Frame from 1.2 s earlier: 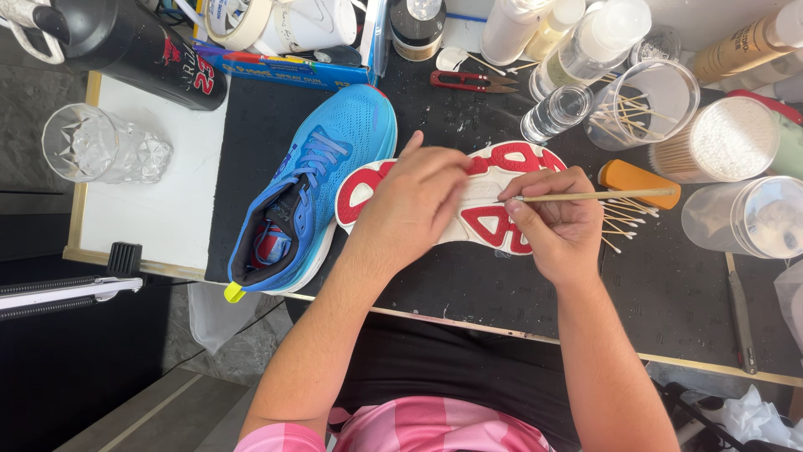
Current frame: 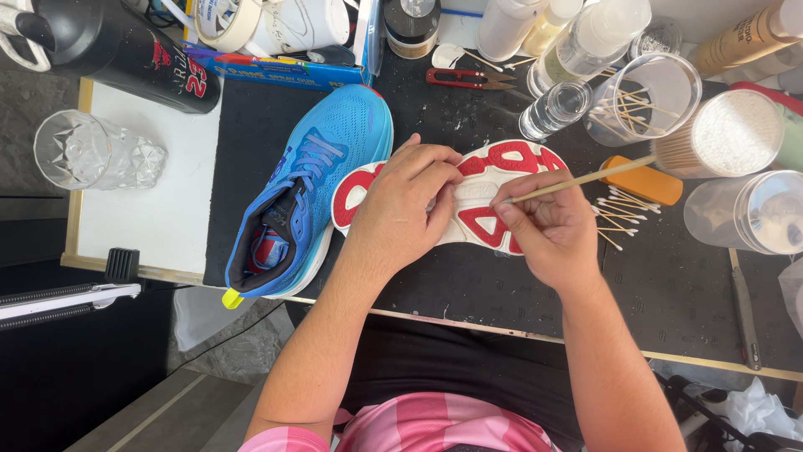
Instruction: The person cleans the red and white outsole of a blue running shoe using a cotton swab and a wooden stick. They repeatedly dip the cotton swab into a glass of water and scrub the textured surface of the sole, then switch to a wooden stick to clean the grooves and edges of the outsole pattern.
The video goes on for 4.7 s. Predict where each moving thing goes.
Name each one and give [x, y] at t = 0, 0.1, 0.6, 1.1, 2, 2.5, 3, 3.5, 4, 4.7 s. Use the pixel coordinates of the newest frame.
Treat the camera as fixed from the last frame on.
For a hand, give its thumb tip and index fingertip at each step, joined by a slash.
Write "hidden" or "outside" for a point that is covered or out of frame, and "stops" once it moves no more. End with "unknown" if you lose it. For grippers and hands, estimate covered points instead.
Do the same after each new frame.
blue running shoe with red and white outsole: [457, 198] [458, 198] [458, 198] [457, 196] [459, 198] [457, 198] [459, 199] [463, 209] [478, 210] [491, 197]
long wooden stick: [580, 181] [574, 184] [572, 210] [591, 200] [598, 209] [606, 193] [596, 201] [705, 212] [674, 212] [693, 193]
left hand: [451, 188]/[457, 180] [452, 188]/[458, 180] [452, 189]/[457, 179] [452, 188]/[457, 181] [455, 195]/[457, 185] [453, 195]/[457, 184] [454, 196]/[458, 186] [447, 217]/[433, 167] [435, 259]/[407, 212] [437, 235]/[422, 186]
right hand: [506, 206]/[520, 187] [502, 209]/[513, 191] [501, 212]/[517, 202] [516, 210]/[531, 196] [520, 213]/[538, 201] [527, 210]/[548, 194] [521, 211]/[536, 198] [611, 207]/[602, 212] [625, 225]/[617, 212] [598, 213]/[619, 220]

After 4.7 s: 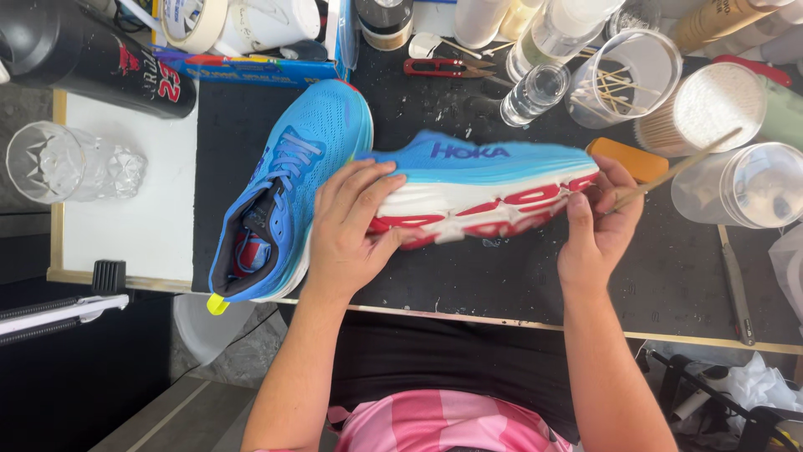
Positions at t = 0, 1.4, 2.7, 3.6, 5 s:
blue running shoe with red and white outsole: [469, 188] [449, 224] [436, 223] [445, 212] [448, 210]
long wooden stick: [671, 172] [607, 190] [605, 176] [524, 217] [527, 218]
left hand: [417, 230]/[397, 182] [461, 237]/[434, 186] [377, 216]/[374, 177] [392, 165]/[397, 160] [394, 159]/[396, 157]
right hand: [579, 198]/[600, 203] [525, 178]/[538, 177] [520, 174]/[537, 172] [456, 233]/[464, 224] [457, 233]/[466, 223]

